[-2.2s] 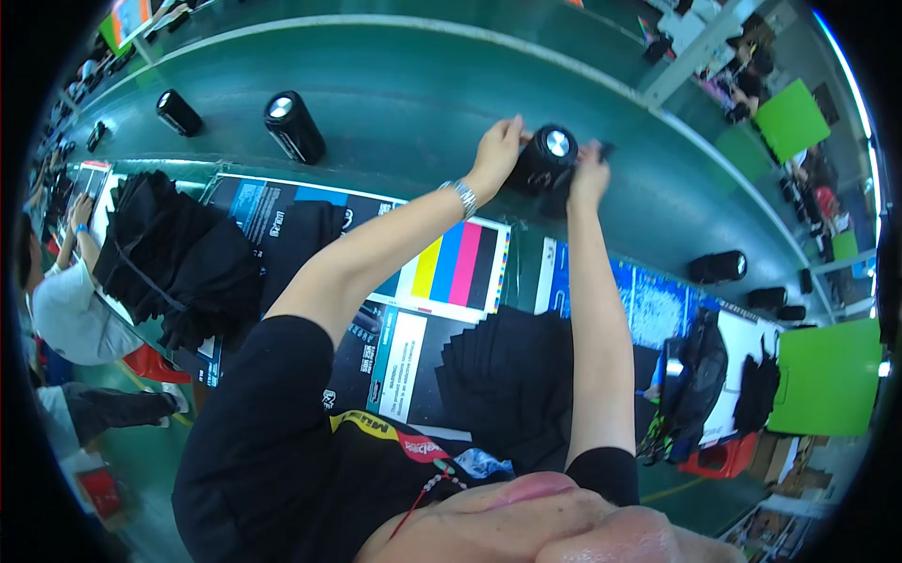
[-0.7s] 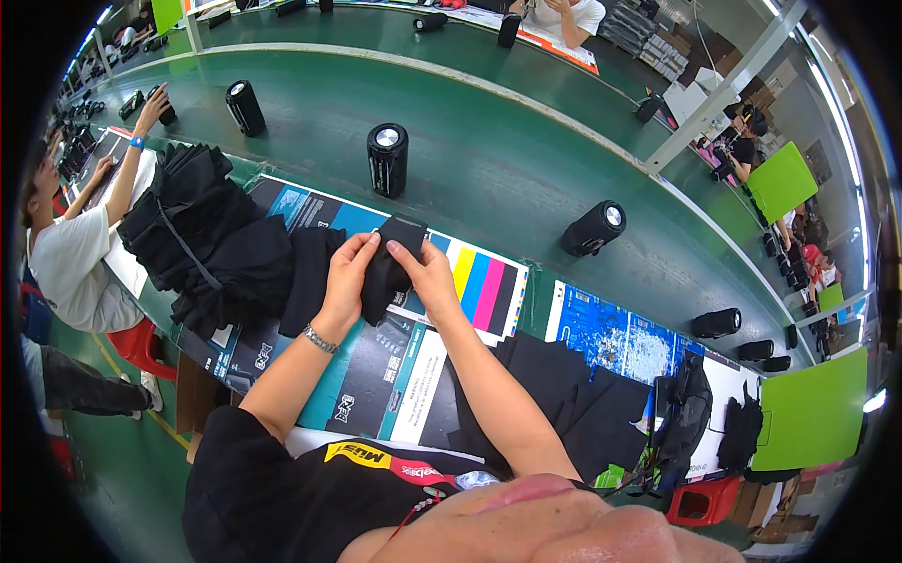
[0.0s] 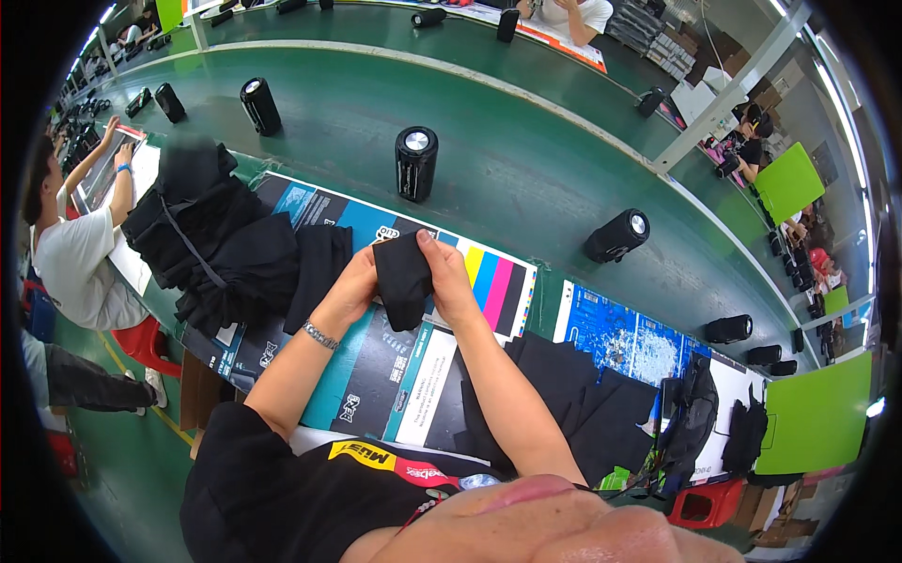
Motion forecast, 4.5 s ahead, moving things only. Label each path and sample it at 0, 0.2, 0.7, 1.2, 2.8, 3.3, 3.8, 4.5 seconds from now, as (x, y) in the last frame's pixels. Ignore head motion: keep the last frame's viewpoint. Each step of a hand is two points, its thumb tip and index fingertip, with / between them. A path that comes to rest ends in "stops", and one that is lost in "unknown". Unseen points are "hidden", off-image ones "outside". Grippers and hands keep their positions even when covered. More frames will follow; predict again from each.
black cylindrical speaker: (414, 163) (414, 163) (414, 163) (414, 163) (509, 195) (502, 192) (513, 177) (513, 193)
black fabric sleeve: (402, 279) (404, 278) (391, 275) (421, 192) (505, 198) (496, 198) (513, 182) (506, 202)
left hand: (397, 251)/(408, 246) (394, 254)/(405, 251) (383, 242)/(396, 235) (404, 160)/(415, 159) (501, 170)/(508, 174) (490, 171)/(493, 172) (484, 126)/(532, 145) (535, 145)/(537, 147)
right hand: (421, 234)/(402, 248) (434, 225)/(406, 248) (415, 235)/(404, 250) (456, 170)/(454, 172) (533, 196)/(527, 193) (523, 210)/(521, 207) (552, 190)/(529, 192) (512, 193)/(542, 167)

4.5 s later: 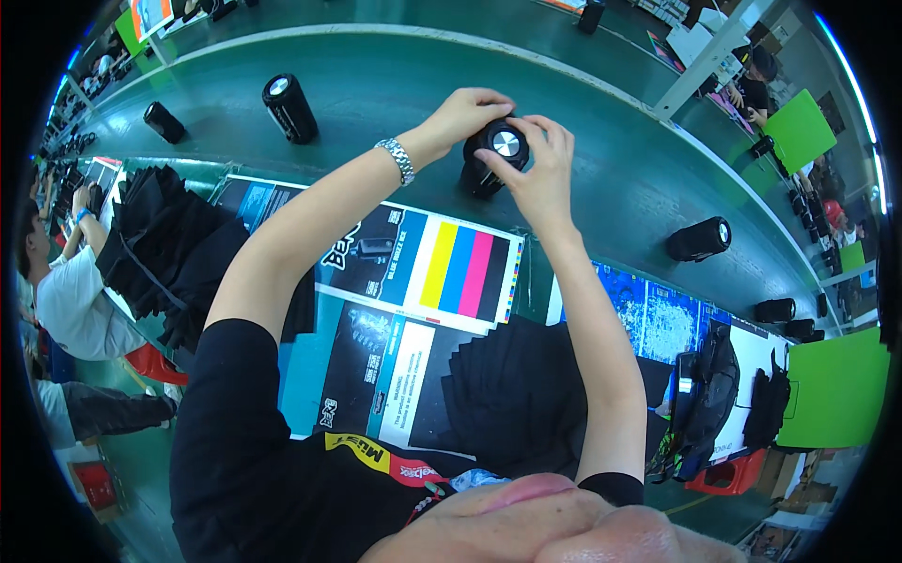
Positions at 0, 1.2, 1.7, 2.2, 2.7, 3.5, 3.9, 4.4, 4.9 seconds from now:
black cylindrical speaker: (492, 158) (536, 173) (564, 182) (527, 251) stops
black fabric sleeve: (488, 167) (541, 166) (558, 190) (523, 253) stops
black fabric sleeve: hidden hidden hidden hidden (371, 232) (388, 248) (364, 228) (379, 231) (415, 229)
small bunch of black fabric sleeves: hidden hidden hidden hidden (371, 232) (396, 253) (413, 273) (394, 297) (466, 251)
left hand: (511, 100)/(517, 102) (508, 59)/(518, 77) (538, 123)/(556, 151) (382, 201)/(368, 175) (361, 233)/(360, 217) (367, 219)/(371, 213) (338, 200)/(358, 192) (364, 198)/(365, 188) (382, 212)/(394, 211)
right hand: (489, 158)/(521, 124) (607, 153)/(565, 144) (582, 145)/(564, 152) (646, 159)/(621, 162) (442, 182)/(463, 170) (412, 205)/(395, 206) (413, 221)/(396, 215) (379, 221)/(377, 213) (445, 201)/(438, 189)

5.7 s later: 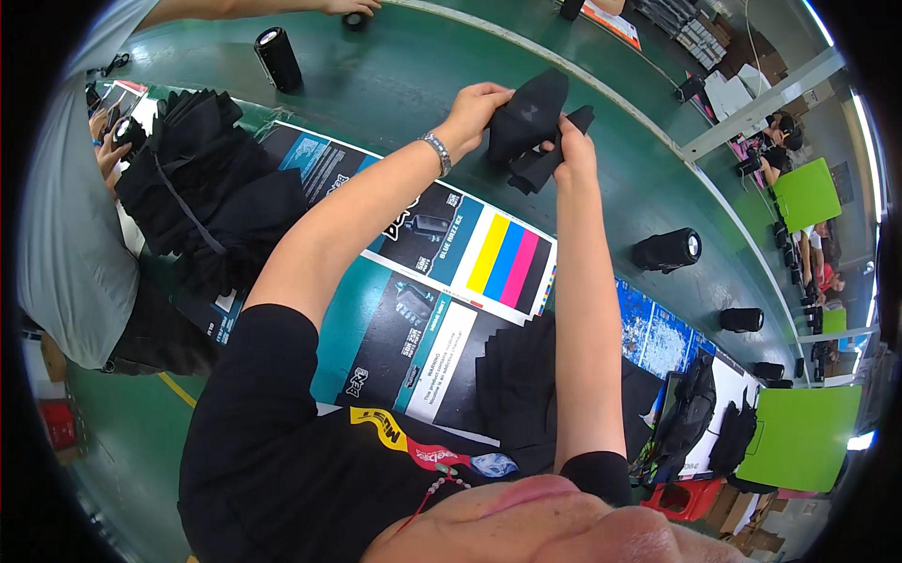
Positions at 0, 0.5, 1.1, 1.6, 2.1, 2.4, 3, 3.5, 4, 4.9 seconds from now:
black cylindrical speaker: (510, 145) (510, 145) (582, 157) (593, 176) (644, 167) (621, 178) (627, 209) (611, 236) (631, 252) (674, 223)
black fabric sleeve: (526, 117) (532, 130) (548, 158) (550, 167) (546, 150) (529, 163) (543, 184) (547, 194) (563, 199) (546, 157)
small bunch of black fabric sleeves: (550, 152) (558, 163) (571, 199) (566, 204) (563, 199) (546, 205) (577, 221) (562, 225) (573, 231) (557, 238)
left hand: (510, 90)/(516, 93) (541, 92)/(539, 105) (547, 128)/(547, 137) (544, 142)/(544, 137) (541, 78)/(566, 109) (528, 84)/(549, 115) (546, 117)/(562, 157) (548, 134)/(563, 152) (547, 142)/(566, 176) (508, 96)/(555, 113)
right hand: (559, 111)/(554, 111) (553, 126)/(551, 131) (572, 159)/(570, 164) (576, 168)/(577, 170) (578, 151)/(561, 160) (544, 154)/(545, 156) (559, 190)/(573, 168) (551, 201)/(560, 190) (555, 209)/(568, 195) (566, 190)/(557, 184)

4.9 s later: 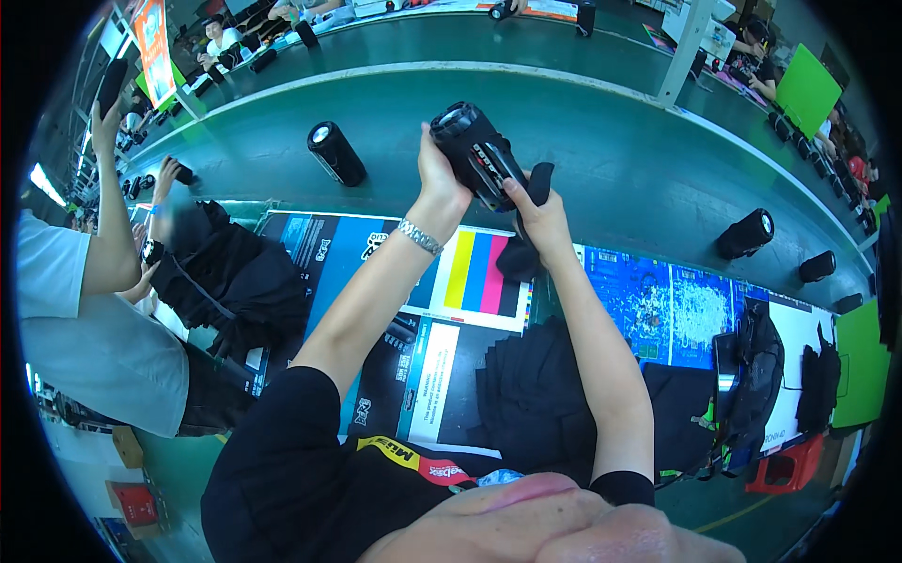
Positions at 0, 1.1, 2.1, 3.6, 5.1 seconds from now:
black cylindrical speaker: (479, 155) (383, 177) (363, 194) (543, 180) (610, 191)
black fabric sleeve: (482, 159) (382, 184) (362, 203) (539, 186) (608, 199)
small bunch of black fabric sleeves: (526, 232) (509, 245) (505, 265) (588, 173) (631, 169)
left hand: (425, 121)/(475, 115) (389, 109)/(475, 111) (399, 127)/(467, 127) (554, 143)/(547, 148) (575, 147)/(605, 174)
right hand: (508, 182)/(510, 180) (529, 157)/(491, 169) (519, 155)/(491, 145) (549, 162)/(581, 152) (617, 161)/(609, 164)

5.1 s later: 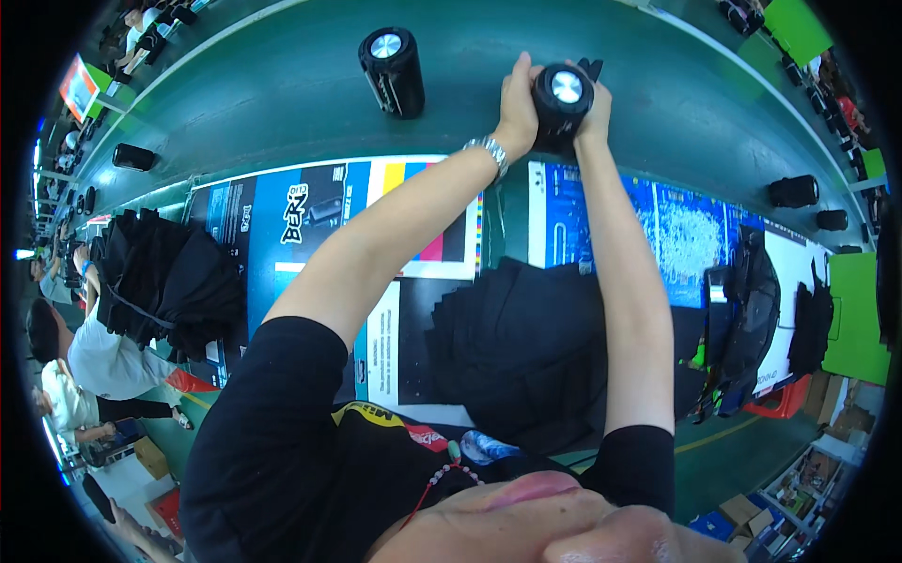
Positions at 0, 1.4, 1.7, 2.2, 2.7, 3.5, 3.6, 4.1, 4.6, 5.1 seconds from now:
black cylindrical speaker: (560, 106) (679, 151) stops
black fabric sleeve: (557, 117) (675, 153) stops
black fabric sleeve: hidden (386, 175) (390, 216) (397, 214) (387, 228) (392, 235) (396, 225) (509, 111) (550, 64) (431, 53)
small bunch of black fabric sleeves: (589, 73) (399, 228) (425, 240) (459, 234) (451, 237) (434, 248) (462, 223) (575, 128) (588, 90) (488, 69)
left hand: (515, 51)/(556, 80) (357, 187)/(366, 180) (341, 181)/(362, 172) (335, 185)/(361, 175) (337, 193)/(360, 199) (358, 209)/(366, 196) (363, 202)/(371, 187) (481, 83)/(478, 81) (530, 24)/(528, 32) (401, 51)/(408, 55)
right hand: (571, 65)/(562, 69) (379, 185)/(379, 165) (385, 179)/(386, 166) (423, 168)/(412, 165) (420, 153)/(394, 168) (400, 175)/(404, 167) (396, 169)/(403, 165) (547, 70)/(545, 66) (587, 38)/(581, 35) (455, 28)/(460, 36)

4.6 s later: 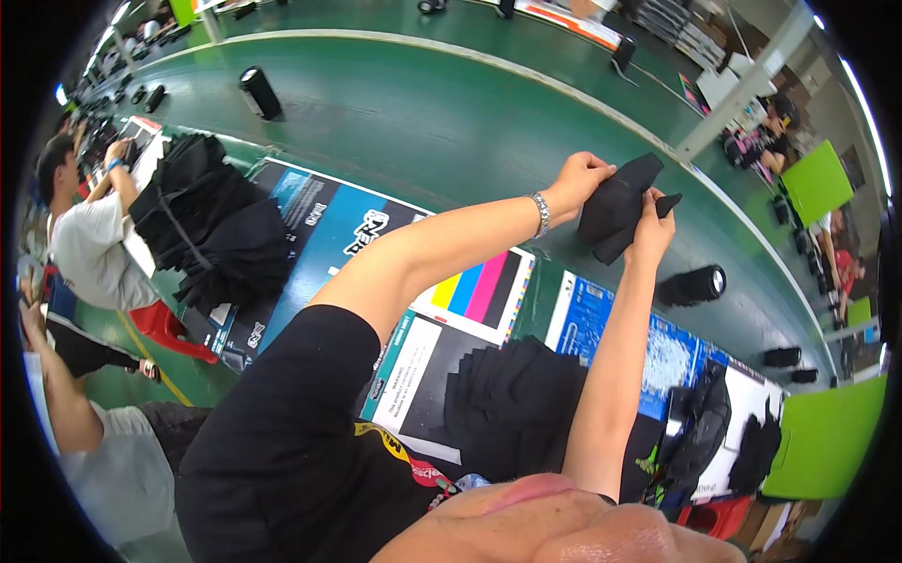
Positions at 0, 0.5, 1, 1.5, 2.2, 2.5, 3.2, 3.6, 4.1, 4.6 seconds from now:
black cylindrical speaker: (334, 232) (334, 232) (481, 189) (567, 193) (571, 167) (513, 154) (525, 158) (532, 181) (540, 186) (568, 194)
black fabric sleeve: (616, 201) (532, 154) (560, 187) (561, 201) (554, 171) (544, 163) (525, 175) (539, 188) (539, 188) (571, 189)
small bunch of black fabric sleeves: (634, 229) (568, 186) (583, 224) (578, 253) (573, 246) (556, 247) (558, 224) (561, 237) (570, 233) (620, 164)
left hand: (616, 167)/(611, 171) (514, 143)/(517, 149) (580, 152)/(584, 164) (557, 171)/(548, 162) (533, 126)/(571, 134) (517, 114)/(559, 120) (538, 120)/(541, 126) (563, 145)/(549, 138) (571, 154)/(565, 146) (565, 123)/(585, 147)
right hand: (649, 190)/(645, 187) (558, 144)/(557, 150) (584, 173)/(582, 178) (579, 201)/(585, 206) (579, 186)/(574, 190) (565, 179)/(549, 183) (531, 167)/(555, 139) (543, 171)/(557, 166) (550, 175)/(572, 167) (610, 153)/(602, 159)

